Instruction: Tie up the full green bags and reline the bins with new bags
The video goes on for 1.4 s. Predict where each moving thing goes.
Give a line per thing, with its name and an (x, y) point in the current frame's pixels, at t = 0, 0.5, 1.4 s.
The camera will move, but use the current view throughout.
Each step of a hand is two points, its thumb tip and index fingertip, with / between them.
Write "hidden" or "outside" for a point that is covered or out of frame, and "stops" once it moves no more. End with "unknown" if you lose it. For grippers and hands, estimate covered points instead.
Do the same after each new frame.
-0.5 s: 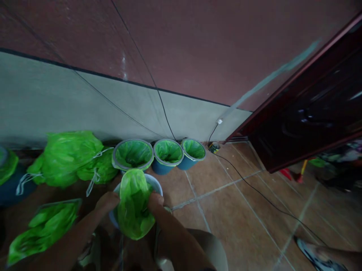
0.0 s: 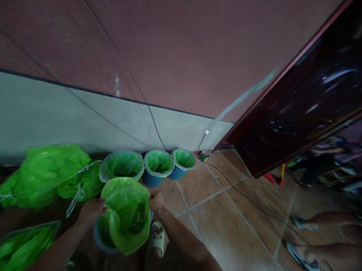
right hand: (150, 200)/(148, 199) (147, 182)/(147, 177) (143, 174)/(143, 175)

